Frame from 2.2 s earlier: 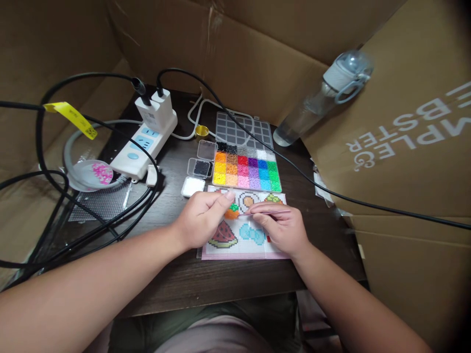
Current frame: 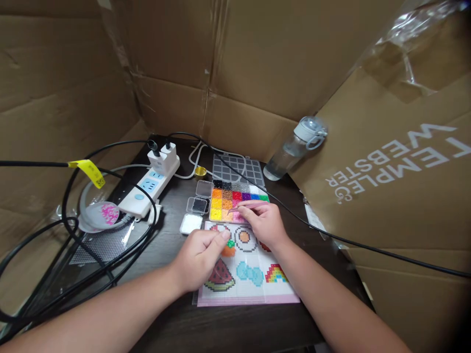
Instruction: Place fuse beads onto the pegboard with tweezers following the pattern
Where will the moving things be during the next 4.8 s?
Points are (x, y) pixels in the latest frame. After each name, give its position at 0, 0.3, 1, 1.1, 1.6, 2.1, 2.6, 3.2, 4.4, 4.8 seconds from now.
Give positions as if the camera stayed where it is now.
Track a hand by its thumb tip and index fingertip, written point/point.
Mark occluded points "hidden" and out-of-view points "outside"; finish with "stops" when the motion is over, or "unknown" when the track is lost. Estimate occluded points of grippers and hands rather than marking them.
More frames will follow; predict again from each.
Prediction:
pink tweezers: (246, 207) (254, 206) (255, 247) (255, 247) (254, 247) (255, 247) (255, 246) (254, 247) (253, 211) (248, 230)
right hand: (239, 207)/(236, 210) (245, 204)/(241, 208) (244, 248)/(239, 250) (243, 248)/(238, 250) (242, 249)/(237, 250) (242, 247)/(237, 249) (242, 247)/(237, 247) (241, 247)/(237, 247) (244, 210)/(240, 210) (237, 236)/(231, 237)

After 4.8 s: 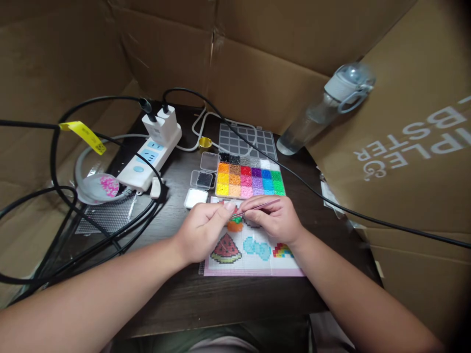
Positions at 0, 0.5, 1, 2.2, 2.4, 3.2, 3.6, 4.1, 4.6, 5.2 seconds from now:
pink tweezers: (258, 206) (256, 211) (256, 212) (264, 185) (263, 185) (267, 194) (258, 207) stops
right hand: (245, 212)/(239, 213) (242, 217)/(238, 217) (240, 218)/(236, 218) (254, 182)/(250, 187) (255, 182)/(250, 187) (255, 194)/(247, 197) (243, 213)/(240, 213) stops

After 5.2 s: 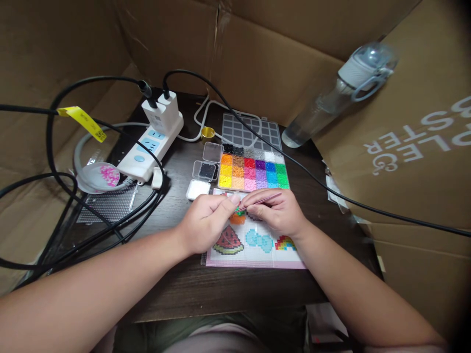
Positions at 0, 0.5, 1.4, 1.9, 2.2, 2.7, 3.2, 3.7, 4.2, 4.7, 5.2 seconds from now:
pink tweezers: (260, 201) (261, 200) (274, 177) (289, 214) (281, 215) (277, 214) (277, 215) (276, 216) (300, 196) (257, 149) (254, 149)
right hand: (246, 208)/(242, 208) (247, 205)/(243, 206) (260, 175)/(253, 175) (273, 213)/(266, 213) (265, 212)/(259, 215) (264, 213)/(258, 215) (264, 215)/(258, 216) (262, 215)/(256, 217) (283, 192)/(276, 194) (247, 147)/(239, 152) (246, 143)/(241, 152)

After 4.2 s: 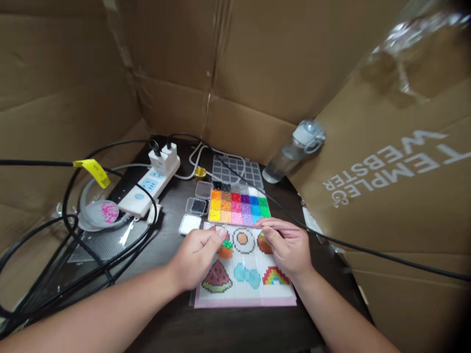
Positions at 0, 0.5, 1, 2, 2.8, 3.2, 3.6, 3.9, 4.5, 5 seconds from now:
pink tweezers: (276, 227) (240, 188) (238, 187) (260, 244) (262, 206) (244, 191) (262, 241) (260, 242) (258, 243) (252, 199)
right hand: (263, 224)/(257, 226) (232, 186)/(226, 190) (231, 183)/(228, 189) (248, 244)/(244, 247) (251, 204)/(243, 205) (236, 189)/(230, 190) (251, 241)/(245, 242) (248, 242)/(243, 244) (247, 243)/(242, 245) (242, 196)/(236, 199)

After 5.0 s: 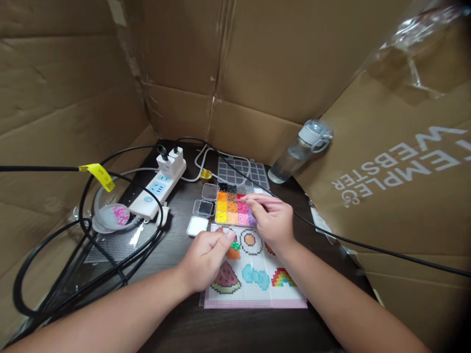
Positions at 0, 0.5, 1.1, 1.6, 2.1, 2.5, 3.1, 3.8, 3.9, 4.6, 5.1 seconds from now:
pink tweezers: (259, 201) (243, 190) (267, 227) (266, 246) (266, 246) (264, 209) (243, 193) (270, 217) (270, 231) (265, 249) (265, 249)
right hand: (249, 199)/(243, 202) (235, 188)/(232, 192) (256, 228)/(251, 230) (254, 246)/(251, 248) (255, 246)/(252, 248) (252, 208)/(245, 209) (237, 191)/(231, 196) (257, 219)/(252, 221) (258, 231)/(253, 232) (255, 250)/(251, 251) (255, 250)/(250, 251)

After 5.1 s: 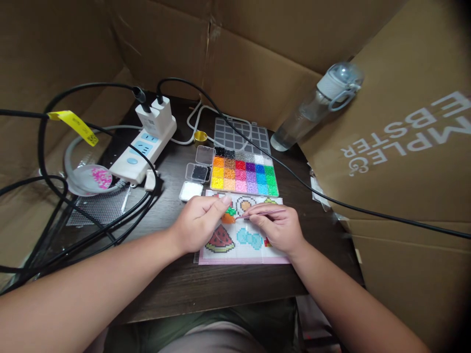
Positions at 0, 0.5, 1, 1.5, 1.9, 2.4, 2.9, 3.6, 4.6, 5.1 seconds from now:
pink tweezers: (261, 214) (275, 200) (273, 172) (255, 170) (272, 188) (265, 209) (262, 211) (263, 166) (263, 199) (263, 215)
left hand: (229, 197)/(210, 222) (229, 197)/(211, 223) (230, 198)/(212, 223) (230, 198)/(217, 225) (229, 198)/(221, 225) (230, 197)/(211, 221) (230, 197)/(211, 221) (230, 197)/(212, 221) (225, 193)/(225, 210) (227, 196)/(214, 220)
right hand: (250, 215)/(245, 216) (269, 200)/(262, 200) (268, 170)/(264, 170) (246, 171)/(240, 175) (260, 189)/(254, 189) (252, 211)/(247, 211) (250, 213)/(245, 214) (252, 164)/(245, 167) unknown

